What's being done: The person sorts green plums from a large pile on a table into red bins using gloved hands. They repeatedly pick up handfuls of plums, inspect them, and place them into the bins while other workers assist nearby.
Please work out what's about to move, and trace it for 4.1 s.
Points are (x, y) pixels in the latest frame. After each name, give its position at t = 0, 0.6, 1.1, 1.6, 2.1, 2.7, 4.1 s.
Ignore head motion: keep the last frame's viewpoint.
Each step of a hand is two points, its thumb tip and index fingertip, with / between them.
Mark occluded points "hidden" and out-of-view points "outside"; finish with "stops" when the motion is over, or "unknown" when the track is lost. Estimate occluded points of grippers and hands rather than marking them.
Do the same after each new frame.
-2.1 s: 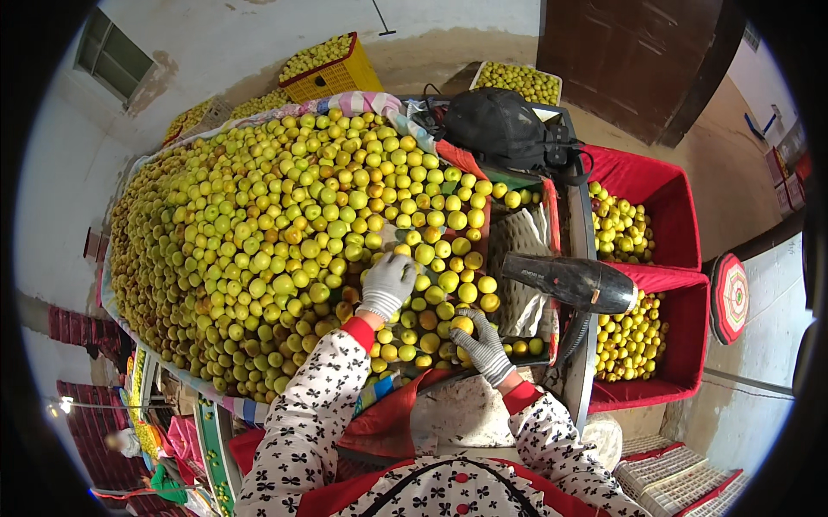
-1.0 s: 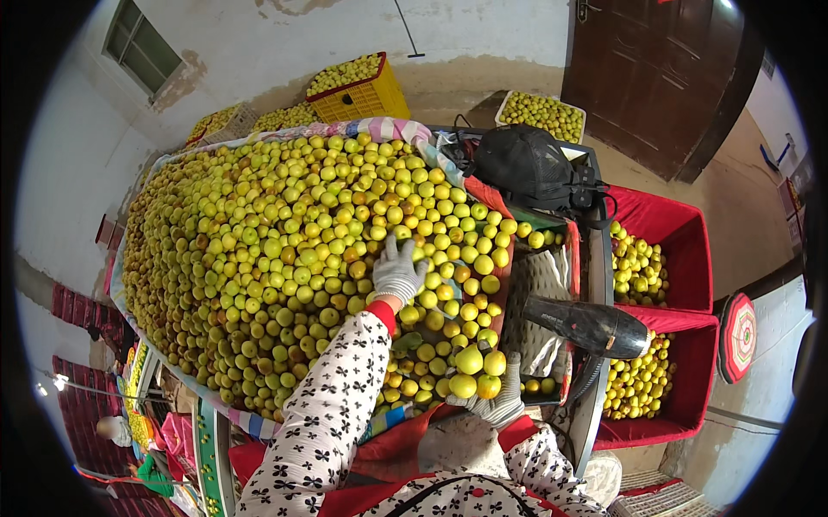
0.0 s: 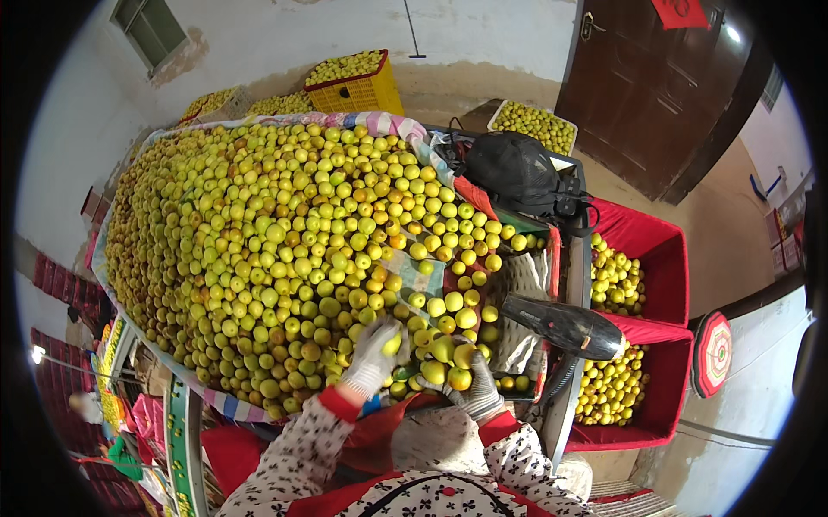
handful of yellow-green plums: (448, 363) (299, 447) (296, 490) hidden hidden hidden hidden
left hand: (398, 330)/(397, 325) (296, 447)/(302, 421) (281, 488)/(288, 485) (290, 372)/(280, 352) (374, 335)/(381, 320) (326, 393)/(322, 385) (276, 373)/(255, 351)
right hand: (471, 355)/(448, 340) (314, 440)/(299, 408) (411, 229)/(409, 222) (367, 306)/(358, 297) (429, 344)/(416, 327) (418, 357)/(407, 335) (443, 363)/(424, 351)

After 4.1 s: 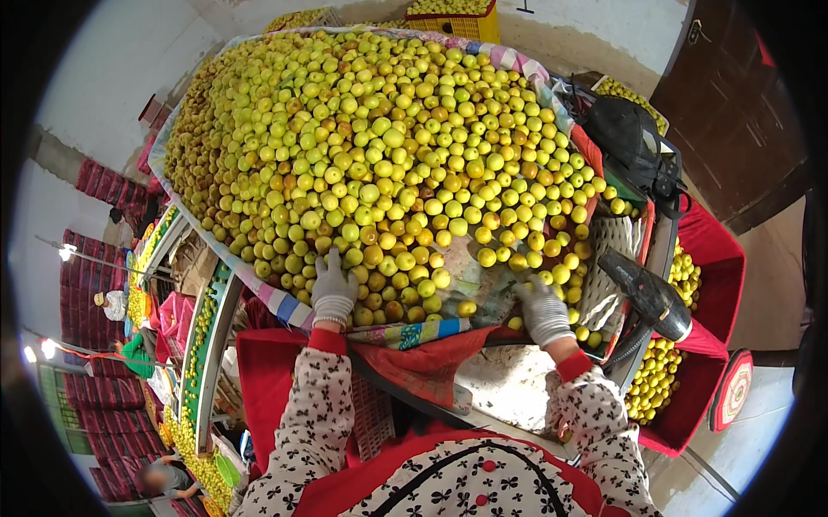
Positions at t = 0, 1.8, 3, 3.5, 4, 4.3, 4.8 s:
brownish yellow plum: hidden hidden hidden hidden (415, 304) (385, 305) hidden
left hand: (352, 276)/(334, 249) (454, 299)/(442, 274) (340, 325)/(379, 301) (308, 376)/(317, 373) (424, 307)/(420, 284) (390, 288)/(390, 280) (445, 302)/(443, 288)
right hand: (527, 304)/(513, 286) (513, 275)/(513, 260) (406, 315)/(402, 291) (419, 280)/(407, 262) (427, 294)/(432, 271) (455, 282)/(445, 272) (532, 308)/(539, 282)

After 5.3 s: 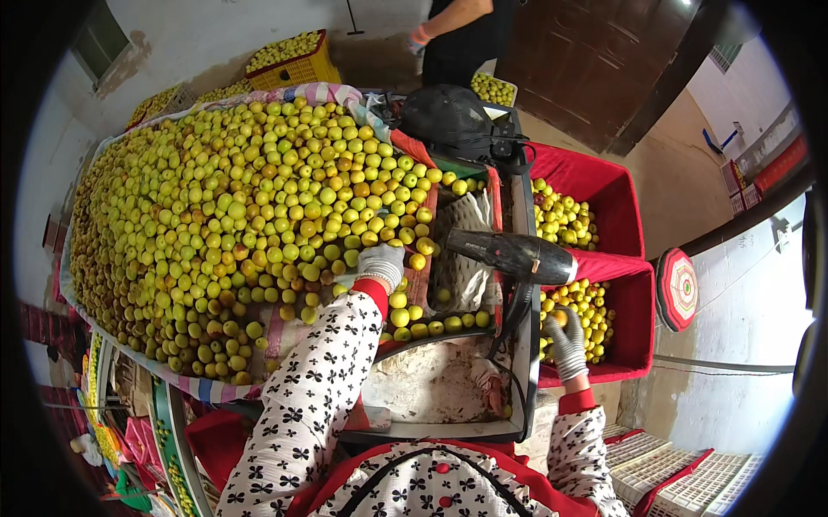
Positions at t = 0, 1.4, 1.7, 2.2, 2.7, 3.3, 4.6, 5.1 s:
left hand: (393, 266)/(391, 257) (229, 331)/(214, 315) (243, 209)/(227, 191) (310, 215)/(303, 201) (343, 293)/(336, 273) (341, 312)/(328, 287) (371, 270)/(367, 253) (399, 261)/(399, 238)
right hand: (543, 320)/(552, 306) (384, 340)/(364, 330) (347, 209)/(338, 190) (315, 176)/(329, 172) (341, 262)/(339, 242) (391, 299)/(387, 273) (408, 306)/(419, 267) (404, 306)/(421, 267)

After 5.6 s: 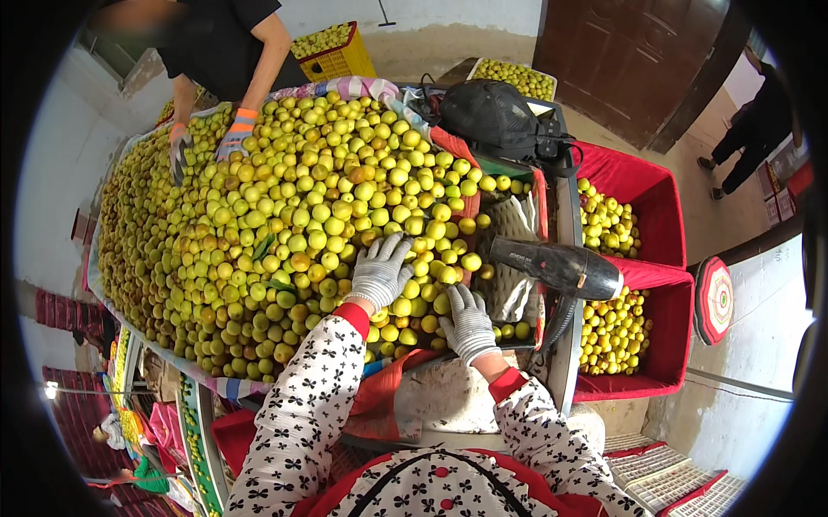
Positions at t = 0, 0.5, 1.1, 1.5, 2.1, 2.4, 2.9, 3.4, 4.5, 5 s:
left hand: (410, 269)/(407, 241) (393, 291)/(388, 262) (354, 268)/(351, 242) (399, 252)/(394, 222) (395, 194)/(385, 171) (438, 224)/(430, 199) (414, 262)/(409, 240) (377, 314)/(372, 291) (381, 251)/(373, 232) (330, 237)/(319, 228)
right hand: (445, 320)/(451, 287) (450, 315)/(454, 285) (400, 242)/(401, 236) (430, 293)/(424, 276) (437, 338)/(435, 320) stops

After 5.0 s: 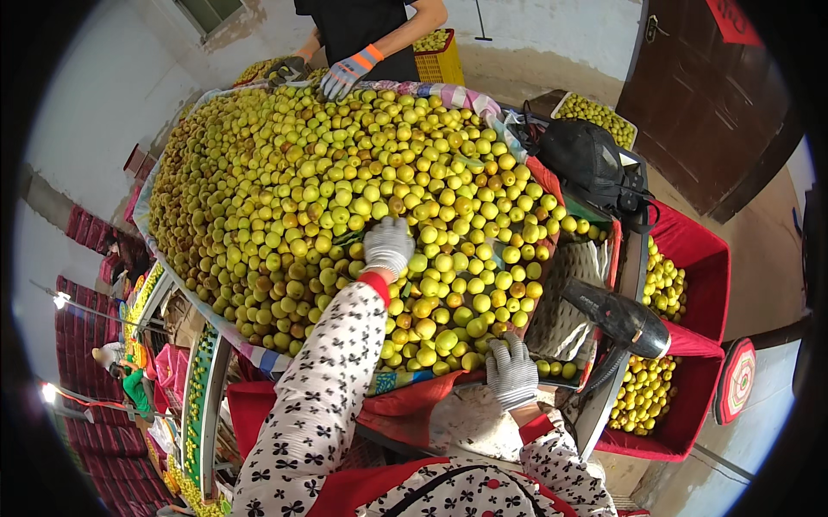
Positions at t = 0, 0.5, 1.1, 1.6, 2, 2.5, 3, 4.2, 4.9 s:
large yellow plum: hidden hidden hidden hidden hidden hidden (500, 357) (534, 340) (529, 350)
left hand: (406, 238)/(397, 226) (369, 220)/(366, 211) (476, 317)/(474, 288) (393, 160)/(391, 145) (420, 198)/(413, 184) (356, 170)/(352, 149) (440, 243)/(439, 221) (528, 306)/(519, 277) (498, 218)/(498, 201)
right hand: (492, 356)/(495, 341) (489, 357)/(493, 342) (491, 355)/(495, 337) (490, 365)/(493, 348) (489, 363)/(493, 348) (489, 363)/(494, 345) (502, 344)/(498, 334) (519, 349)/(542, 325) (513, 359)/(536, 337)

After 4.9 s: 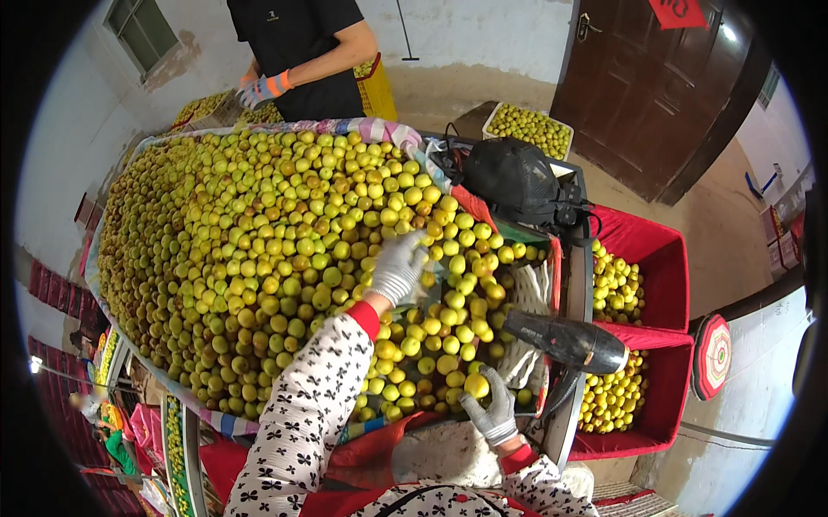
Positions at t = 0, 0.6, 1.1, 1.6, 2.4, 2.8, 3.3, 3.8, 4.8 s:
large yellow plum: (476, 385) (471, 389) (468, 386) (469, 384) (471, 383) (470, 383) (469, 383) (472, 380) (443, 428)
striped plastic tarp: (361, 428) (361, 428) (361, 428) (361, 428) (361, 428) (362, 426) (362, 425) (373, 425) (353, 469)
left hand: (424, 254)/(423, 236) (448, 241)/(444, 222) (396, 276)/(392, 254) (421, 365)/(422, 337) (389, 314)/(380, 289) (439, 359)/(437, 328) (353, 428)/(361, 420) (376, 408)/(374, 390) (326, 490)/(328, 482)
right hand: (461, 397)/(482, 371) (454, 402)/(476, 375) (454, 398)/(474, 371) (456, 395)/(476, 368) (459, 396)/(479, 367) (458, 394)/(478, 364) (458, 394)/(477, 365) (459, 394)/(477, 366) (436, 438)/(437, 412)

